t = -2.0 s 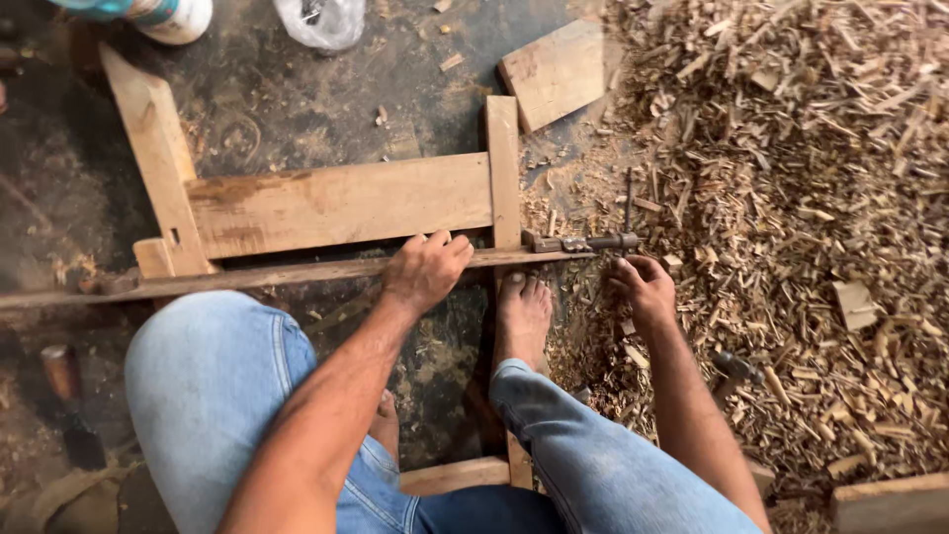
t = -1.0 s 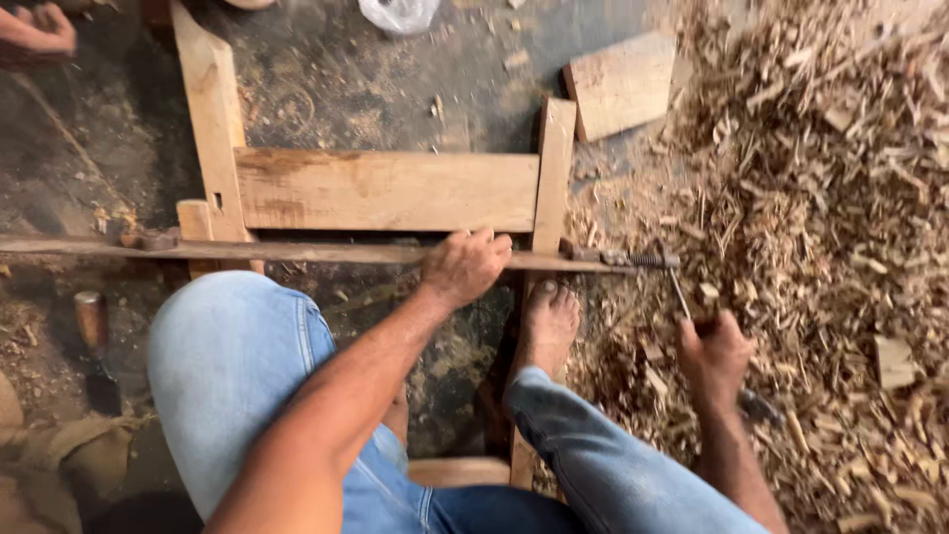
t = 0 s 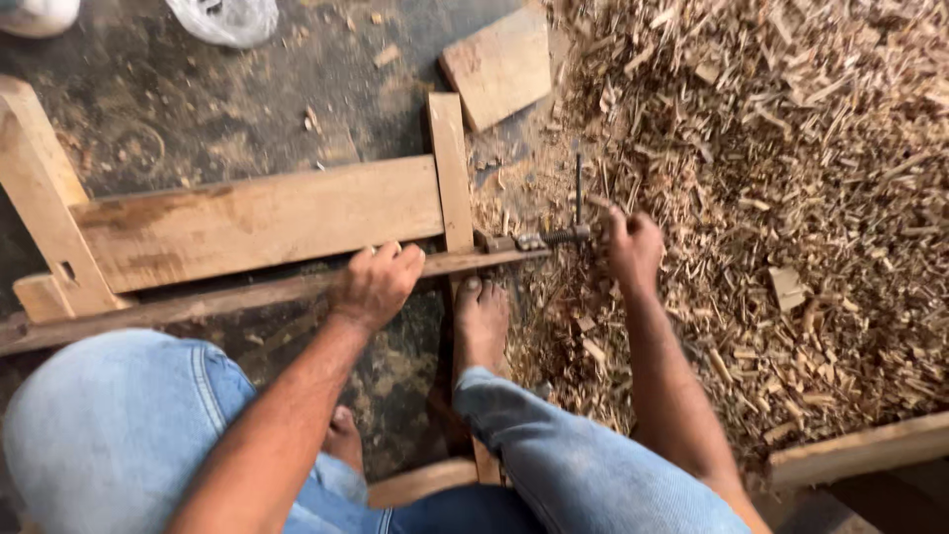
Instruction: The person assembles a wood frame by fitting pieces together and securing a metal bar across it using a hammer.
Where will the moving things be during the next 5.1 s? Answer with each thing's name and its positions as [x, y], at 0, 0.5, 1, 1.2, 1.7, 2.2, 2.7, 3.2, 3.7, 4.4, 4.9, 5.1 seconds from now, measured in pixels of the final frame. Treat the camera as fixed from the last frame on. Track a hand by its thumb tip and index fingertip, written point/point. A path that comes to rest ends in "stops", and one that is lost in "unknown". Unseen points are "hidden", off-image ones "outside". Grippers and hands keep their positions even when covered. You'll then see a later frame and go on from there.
long metal bar clamp with screw handle: [282, 291] [288, 283] [292, 285] [295, 285] [289, 287] [281, 287] [281, 284] [290, 278] [287, 280] [278, 284] [262, 283] [264, 280]
right hand: [615, 210]/[612, 222] [583, 284]/[585, 289] [589, 278]/[578, 277] [580, 282]/[584, 282] [582, 294]/[586, 293] [621, 259]/[632, 259] [583, 166]/[599, 157] [577, 247]/[570, 246] [583, 292]/[585, 296] [568, 148]/[577, 152] [567, 245]/[557, 256] [567, 261]/[557, 267]

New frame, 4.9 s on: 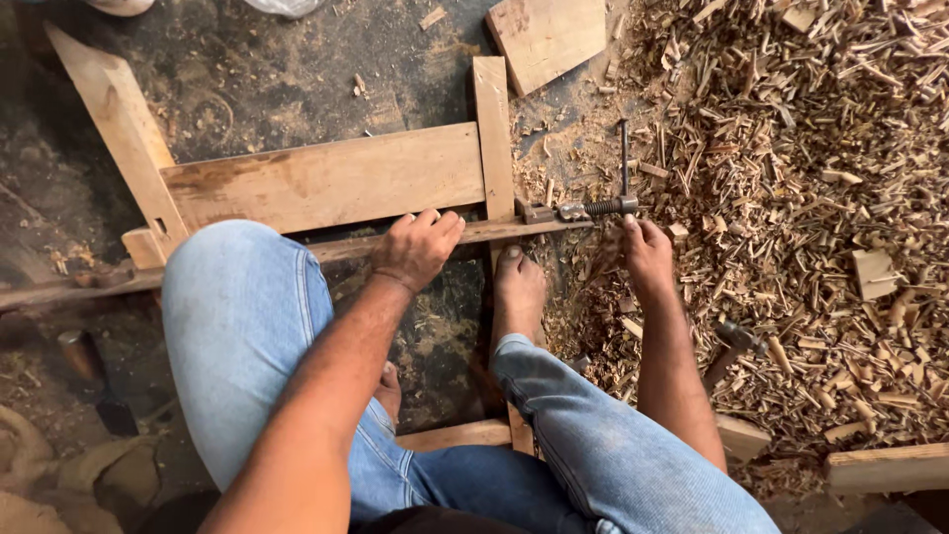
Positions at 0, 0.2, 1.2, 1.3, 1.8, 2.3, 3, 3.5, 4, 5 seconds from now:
small flat wood scrap: [875, 273] [875, 273] [875, 273] [875, 273] [875, 273] [875, 273] [891, 279] [672, 341] [599, 297] [546, 257]
left hand: [448, 233]/[458, 223] [445, 230]/[456, 220] [445, 233]/[452, 223] [446, 229]/[454, 221] [442, 227]/[454, 217] [443, 239]/[462, 219] [462, 242]/[474, 210] [456, 243]/[470, 212] [463, 233]/[472, 206] [472, 236]/[473, 204]
right hand: [629, 218]/[617, 229] [629, 236]/[618, 241] [659, 245]/[662, 242] [666, 219]/[673, 218] [654, 162]/[658, 167] [621, 213]/[624, 210] [812, 279]/[855, 264] [582, 327]/[587, 318] [538, 293]/[542, 281] [502, 253]/[501, 246]

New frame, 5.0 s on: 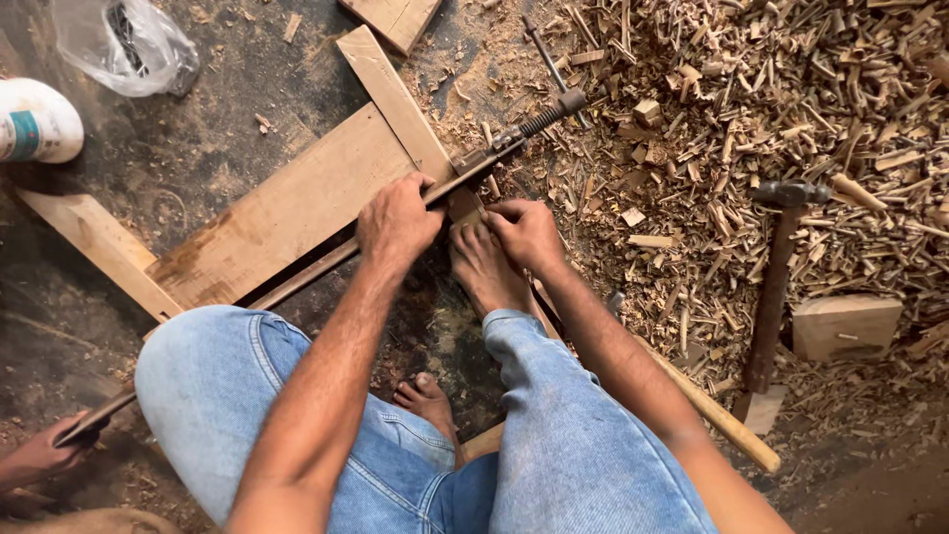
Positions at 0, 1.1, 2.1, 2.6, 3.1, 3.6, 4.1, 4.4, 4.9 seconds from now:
long metal bar clamp with screw handle: [311, 273] [316, 270] [321, 275] [316, 277] [314, 278] [342, 272] [331, 276] [334, 276] [324, 279]
left hand: [438, 214]/[429, 184] [438, 211]/[423, 210] [431, 216]/[420, 218] [432, 217]/[423, 219] [439, 211]/[432, 210] [442, 190]/[444, 208] [441, 188]/[442, 209] [443, 185]/[443, 208] [445, 187]/[442, 200]
right hand: [489, 215]/[490, 208] [537, 183]/[546, 180] [590, 181]/[597, 181] [602, 142]/[615, 141] [550, 50]/[557, 29] [584, 86]/[578, 90] [582, 90]/[574, 93] [592, 118]/[584, 99] [611, 152]/[609, 145]

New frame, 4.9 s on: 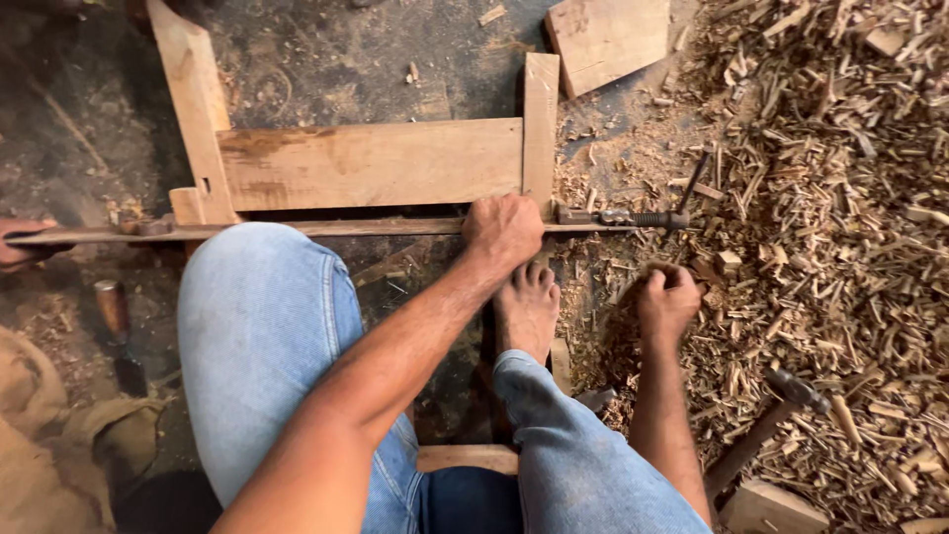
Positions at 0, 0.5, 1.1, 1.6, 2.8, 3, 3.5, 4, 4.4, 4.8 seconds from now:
long metal bar clamp with screw handle: [356, 227] [380, 228] [372, 225] [375, 227] [368, 230] [337, 231] [333, 233] [343, 218] [359, 208] [363, 208]
left hand: [526, 220]/[514, 228] [520, 221]/[514, 234] [518, 216]/[509, 229] [520, 220]/[509, 232] [505, 243]/[484, 180] [500, 246]/[480, 183] [501, 247]/[480, 186] [494, 235]/[475, 202] [501, 229]/[477, 202] [503, 230]/[478, 203]
right hand: [659, 271]/[659, 265] [666, 266]/[668, 267] [690, 293]/[690, 297] [705, 146]/[720, 164] [700, 266]/[690, 277] [721, 144]/[713, 154] [693, 70]/[704, 80] [661, 222]/[641, 233] [681, 221]/[659, 220] [670, 276]/[652, 287]

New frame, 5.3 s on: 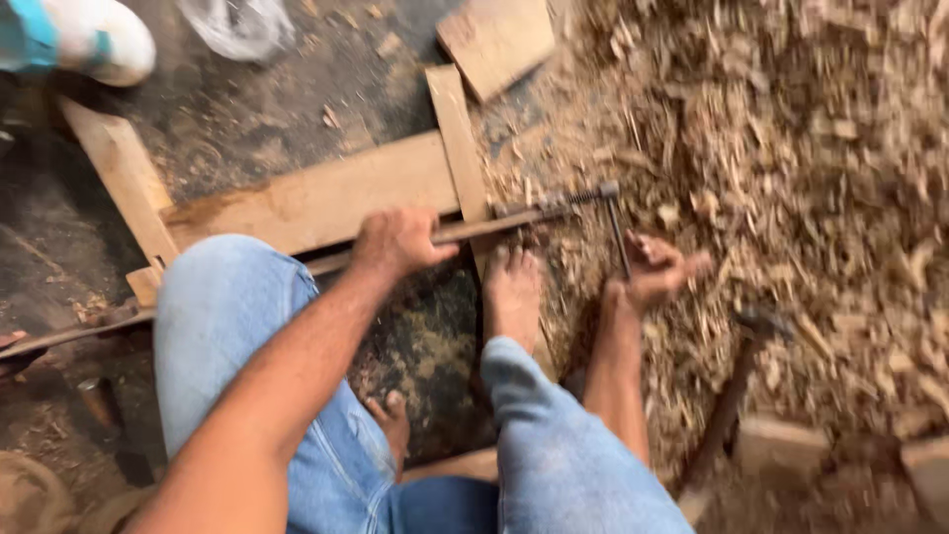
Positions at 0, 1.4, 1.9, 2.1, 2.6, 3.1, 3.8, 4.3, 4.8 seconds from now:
long metal bar clamp with screw handle: [319, 266] [334, 271] [329, 255] [320, 266] [253, 301] stops
hammer with dark wooden handle: [727, 408] [727, 408] [727, 408] [727, 408] [727, 408] [656, 343] [319, 148] [310, 118] [347, 156]
left hand: [453, 256]/[424, 235] [466, 259]/[429, 234] [462, 243]/[432, 217] [461, 241]/[427, 217] [382, 164]/[366, 153] [375, 157]/[339, 136] [379, 149]/[347, 129] [377, 149]/[346, 130] [380, 161]/[350, 139]
right hand: [712, 267]/[661, 263] [586, 17]/[584, 41] [712, 270]/[760, 275] [716, 315]/[766, 325] [760, 327]/[833, 334] [728, 320]/[748, 319] [421, 48]/[459, 71] [427, 49]/[467, 59] [447, 82]/[489, 87]

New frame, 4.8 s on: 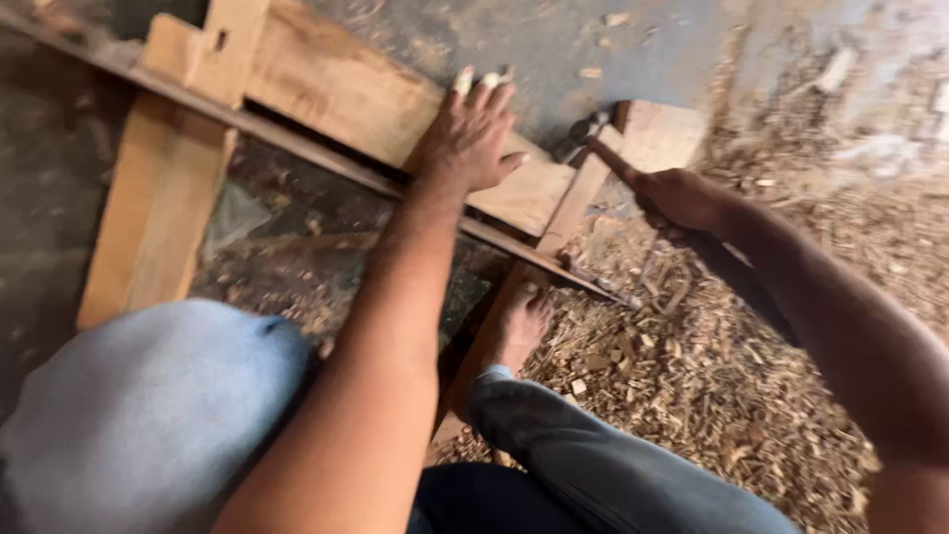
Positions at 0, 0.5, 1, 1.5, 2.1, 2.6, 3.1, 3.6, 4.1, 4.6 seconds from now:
hammer with dark wooden handle: [682, 223] [625, 152] [475, 87] [643, 192] [656, 298] [698, 354] [739, 371] [783, 393] [786, 375] [774, 354]
left hand: [524, 159]/[502, 110] [529, 156]/[515, 99] [532, 149]/[520, 85] [517, 147]/[487, 99] [502, 155]/[467, 111] [504, 158]/[469, 104] [507, 153]/[471, 98] [516, 154]/[478, 100] [517, 141]/[480, 86] [497, 134]/[488, 64]
right hand: [629, 181]/[652, 216] [615, 91]/[608, 135] [442, 22]/[455, 76] [669, 236]/[675, 247] [662, 301]/[666, 299] [661, 308]/[665, 296] [666, 298]/[665, 291] [683, 307]/[680, 288] [666, 293]/[664, 268] [657, 280]/[655, 263]

